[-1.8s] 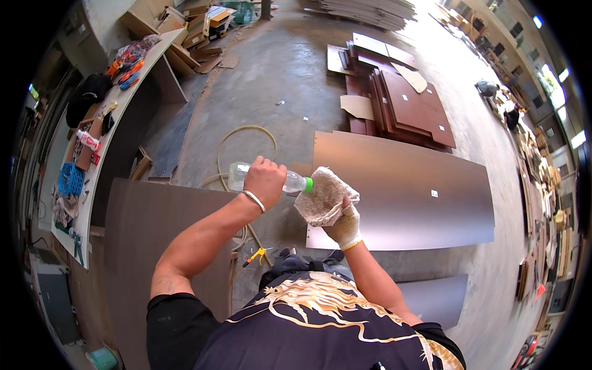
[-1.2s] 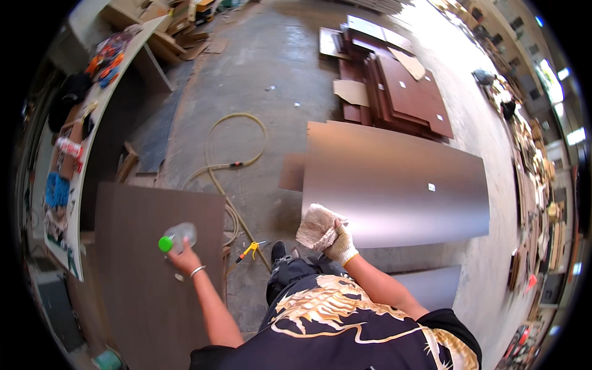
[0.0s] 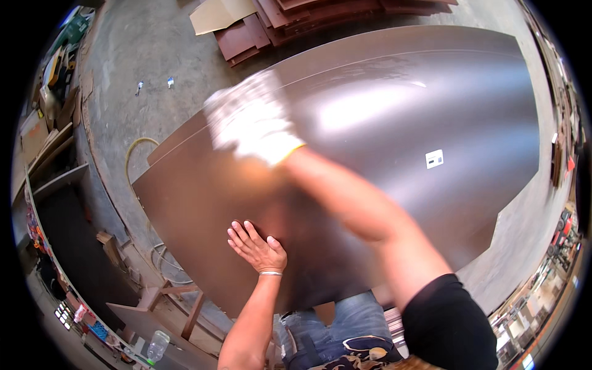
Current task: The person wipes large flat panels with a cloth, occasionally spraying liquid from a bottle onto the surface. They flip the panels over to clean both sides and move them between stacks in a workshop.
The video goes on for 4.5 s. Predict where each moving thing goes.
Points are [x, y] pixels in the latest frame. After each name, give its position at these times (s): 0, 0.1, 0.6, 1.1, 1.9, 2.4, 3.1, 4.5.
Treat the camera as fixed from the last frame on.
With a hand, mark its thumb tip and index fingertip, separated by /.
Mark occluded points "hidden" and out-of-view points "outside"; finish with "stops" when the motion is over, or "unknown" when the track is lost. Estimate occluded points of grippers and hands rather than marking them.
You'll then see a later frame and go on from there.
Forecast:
off-white wiping cloth: [244, 109] [208, 148] [211, 130] [170, 238] [174, 246] [210, 285] [289, 303] [320, 303]
left hand: [269, 236]/[245, 221] [274, 233]/[250, 218] [288, 232]/[262, 217] [293, 228]/[272, 214] [310, 237]/[302, 215] [261, 316]/[263, 306] [237, 320]/[242, 309] [218, 305]/[209, 302]
right hand: [235, 122]/[235, 110] [196, 168]/[196, 163] [209, 143]/[188, 124] [181, 250]/[167, 249] [183, 258]/[176, 253] [220, 294]/[208, 289] [299, 312]/[288, 311] [311, 311]/[311, 305]

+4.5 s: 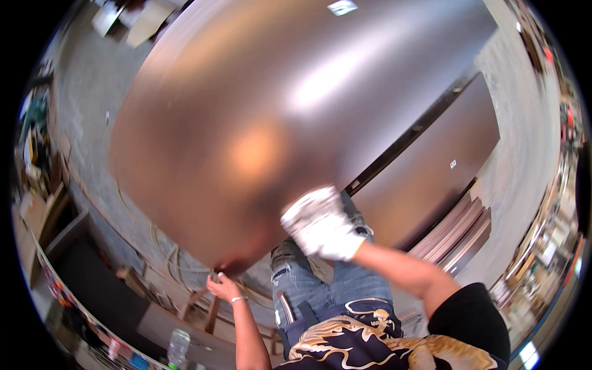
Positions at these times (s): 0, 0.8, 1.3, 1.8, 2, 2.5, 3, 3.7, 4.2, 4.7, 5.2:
off-white wiping cloth: [311, 213] [430, 79] [467, 48] [499, 29] [489, 25] outside outside outside outside outside outside
left hand: [219, 271]/[210, 272] [397, 22]/[396, 2] [398, 32]/[393, 12] outside outside outside outside outside outside outside [417, 20]/[408, 9]
right hand: [305, 227]/[302, 219] [418, 81]/[422, 64] [454, 47]/[462, 35] [492, 28]/[499, 26] [481, 26]/[488, 21] outside outside outside outside outside outside

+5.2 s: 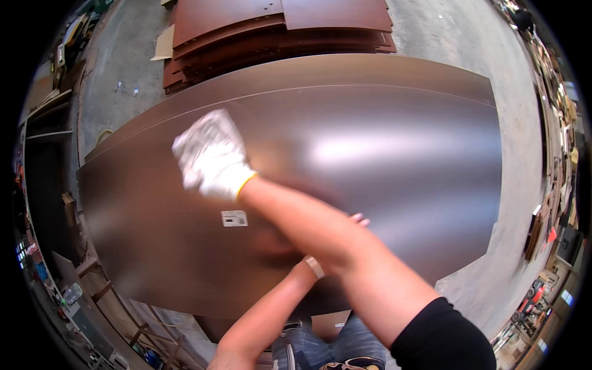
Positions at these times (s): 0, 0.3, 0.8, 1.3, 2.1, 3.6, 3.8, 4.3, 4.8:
off-white wiping cloth: [207, 146] [246, 122] [465, 232] [340, 233] [341, 279] [190, 175] [194, 203] [104, 174] [146, 183]
left hand: [355, 242]/[361, 222] [218, 257]/[217, 235] [220, 239]/[200, 220] [220, 224]/[198, 208] [236, 233]/[211, 215] [174, 295]/[168, 282] [174, 296]/[168, 283] [185, 299]/[178, 284] [176, 308]/[174, 293]
right hand: [195, 161]/[185, 138] [235, 139]/[232, 127] [458, 222]/[471, 218] [331, 250]/[332, 237] [326, 287]/[329, 266] [195, 212]/[182, 189] [195, 216]/[183, 197] [105, 188]/[98, 173] [144, 190]/[141, 170]

